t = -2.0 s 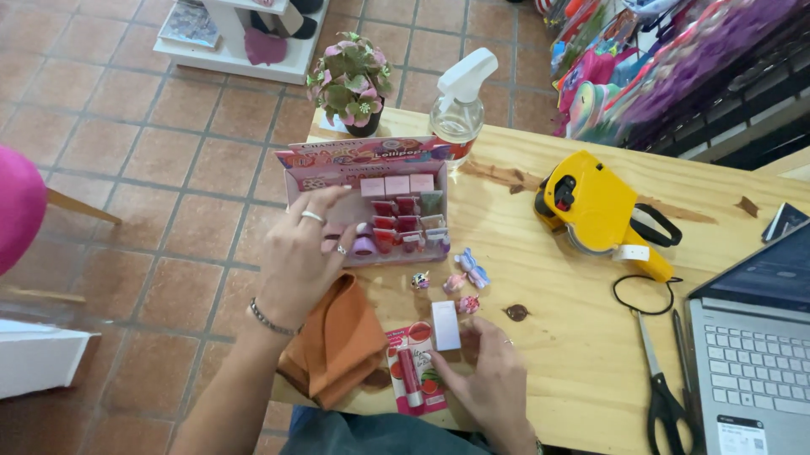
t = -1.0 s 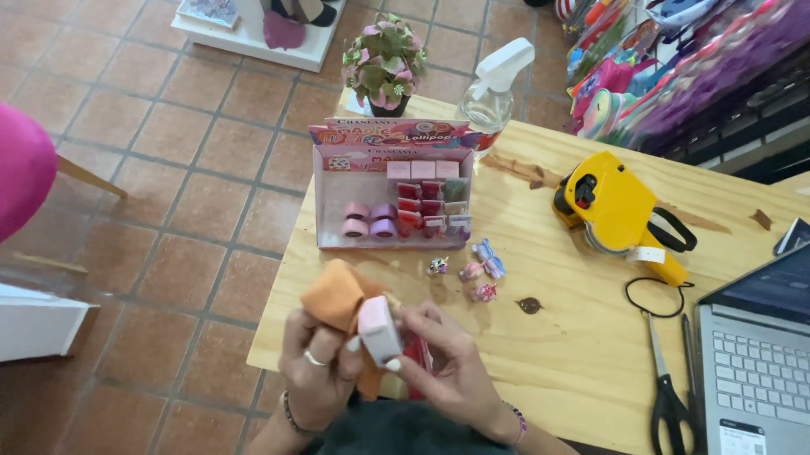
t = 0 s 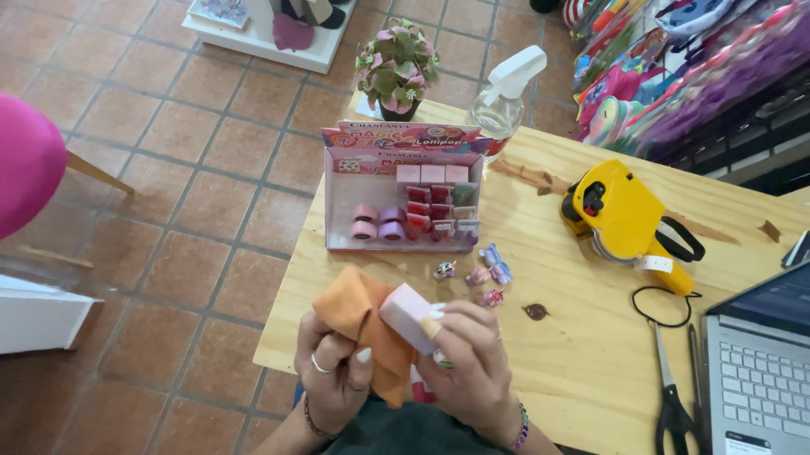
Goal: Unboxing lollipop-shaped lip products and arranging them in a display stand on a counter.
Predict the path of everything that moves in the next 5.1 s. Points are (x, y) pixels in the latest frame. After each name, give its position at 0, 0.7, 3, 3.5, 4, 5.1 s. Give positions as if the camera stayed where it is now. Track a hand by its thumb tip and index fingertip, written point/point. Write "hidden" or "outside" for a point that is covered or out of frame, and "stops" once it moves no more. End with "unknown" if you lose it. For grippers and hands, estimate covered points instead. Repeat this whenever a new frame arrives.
small pale pink box: (411, 317) (408, 349) (370, 187) (390, 178) stops
orange cloth: (363, 322) (383, 350) (371, 302) stops
left hand: (362, 351)/(357, 350) (361, 360)/(364, 371) (361, 197)/(366, 168) (381, 189)/(391, 164) (374, 192)/(362, 163) (367, 173)/(363, 173)
right hand: (423, 338)/(432, 326) (411, 367)/(420, 342) unknown

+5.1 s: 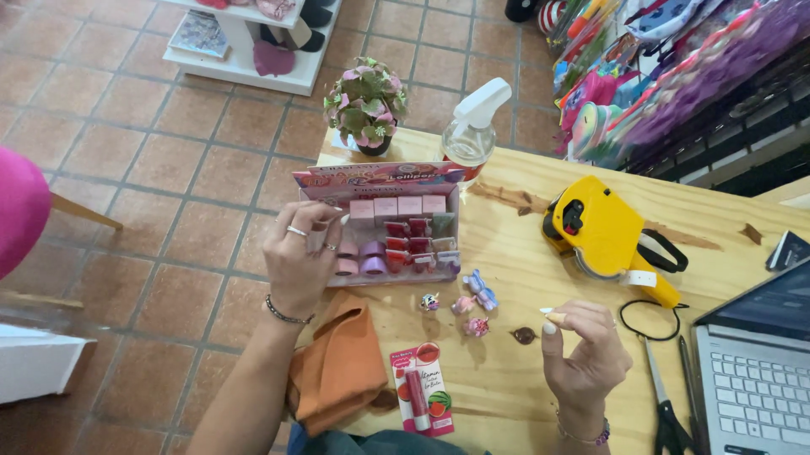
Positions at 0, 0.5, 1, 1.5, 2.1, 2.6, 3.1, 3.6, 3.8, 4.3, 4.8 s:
watermelon lip balm blister pack: (421, 389) (421, 389) (421, 389) (421, 389) (421, 389) (421, 389) (421, 389) (425, 387) (419, 401) (343, 293) (310, 211)
small black-and-white cow figure: (429, 302) (429, 302) (429, 302) (429, 302) (428, 302) (425, 302) (410, 310) (400, 314) stops
left hand: (338, 212)/(333, 214) (274, 381)/(283, 359) (305, 395)/(318, 376) (428, 323)/(431, 289) (425, 314)/(441, 281) (431, 314)/(436, 285) (418, 323)/(414, 284) (435, 434)/(417, 372) (421, 447)/(408, 390) (336, 355)/(321, 328) (268, 206)/(272, 191)
right hand: (551, 320)/(560, 321) (540, 322)/(547, 321) (539, 323)/(547, 324) (539, 324)/(549, 326) (538, 325)/(545, 326) (532, 326)/(540, 329) (531, 325)/(539, 325) (522, 319)/(529, 321) (515, 340)/(522, 340) (371, 295)/(361, 251) (326, 211)/(316, 187)

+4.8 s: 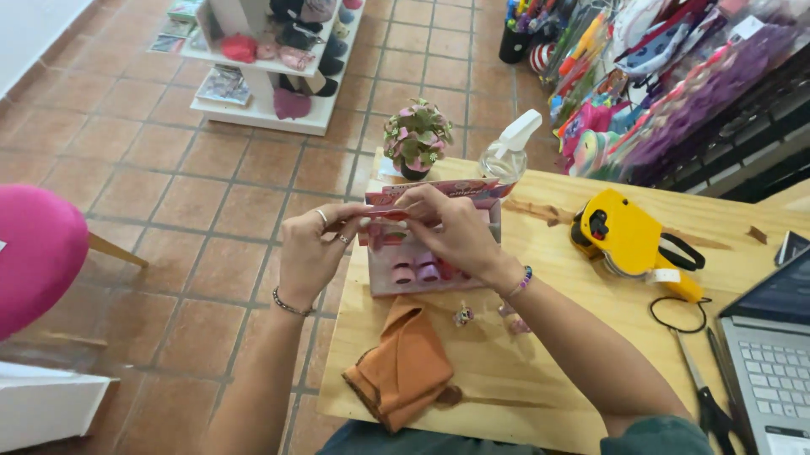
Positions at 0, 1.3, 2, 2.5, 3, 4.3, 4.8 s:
left hand: (364, 220)/(369, 207) (363, 209)/(371, 205) (372, 221)/(381, 208) (420, 235)/(426, 216) (418, 237)/(423, 220) (395, 252)/(397, 225) (385, 244)/(387, 232)
right hand: (407, 225)/(401, 204) (427, 234)/(419, 223) (494, 221)/(492, 217) (500, 220)/(487, 211) (497, 238)/(496, 217) (423, 233)/(425, 219) (430, 222)/(425, 221)

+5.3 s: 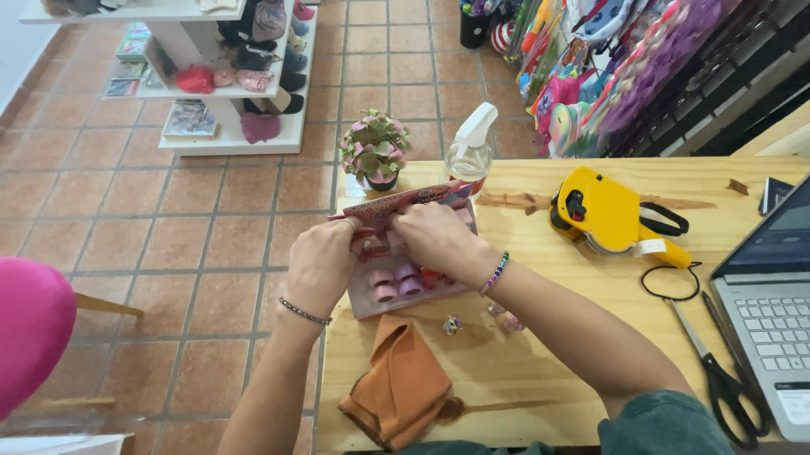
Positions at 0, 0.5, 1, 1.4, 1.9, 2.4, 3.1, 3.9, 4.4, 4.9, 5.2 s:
watermelon lip balm blister pack: (368, 244) (372, 241) (366, 244) (369, 245) (374, 231) (371, 227) (363, 245) stops
left hand: (361, 242)/(356, 237) (362, 231)/(350, 222) (349, 230)/(324, 225) (348, 232)/(314, 224) (389, 254)/(391, 238) (390, 244)/(400, 235) (328, 259)/(323, 245) (358, 262)/(350, 230) (358, 265)/(345, 234) (283, 334)/(257, 358) (334, 374)/(319, 389)
right hand: (411, 238)/(405, 231) (412, 236)/(407, 233) (409, 241)/(409, 232) (410, 246)/(411, 227) (483, 219)/(474, 211) (461, 220)/(461, 219) (510, 260)/(503, 244) (551, 312)/(552, 301) (525, 321)/(527, 310) (464, 337)/(461, 310) (450, 333)/(447, 309)

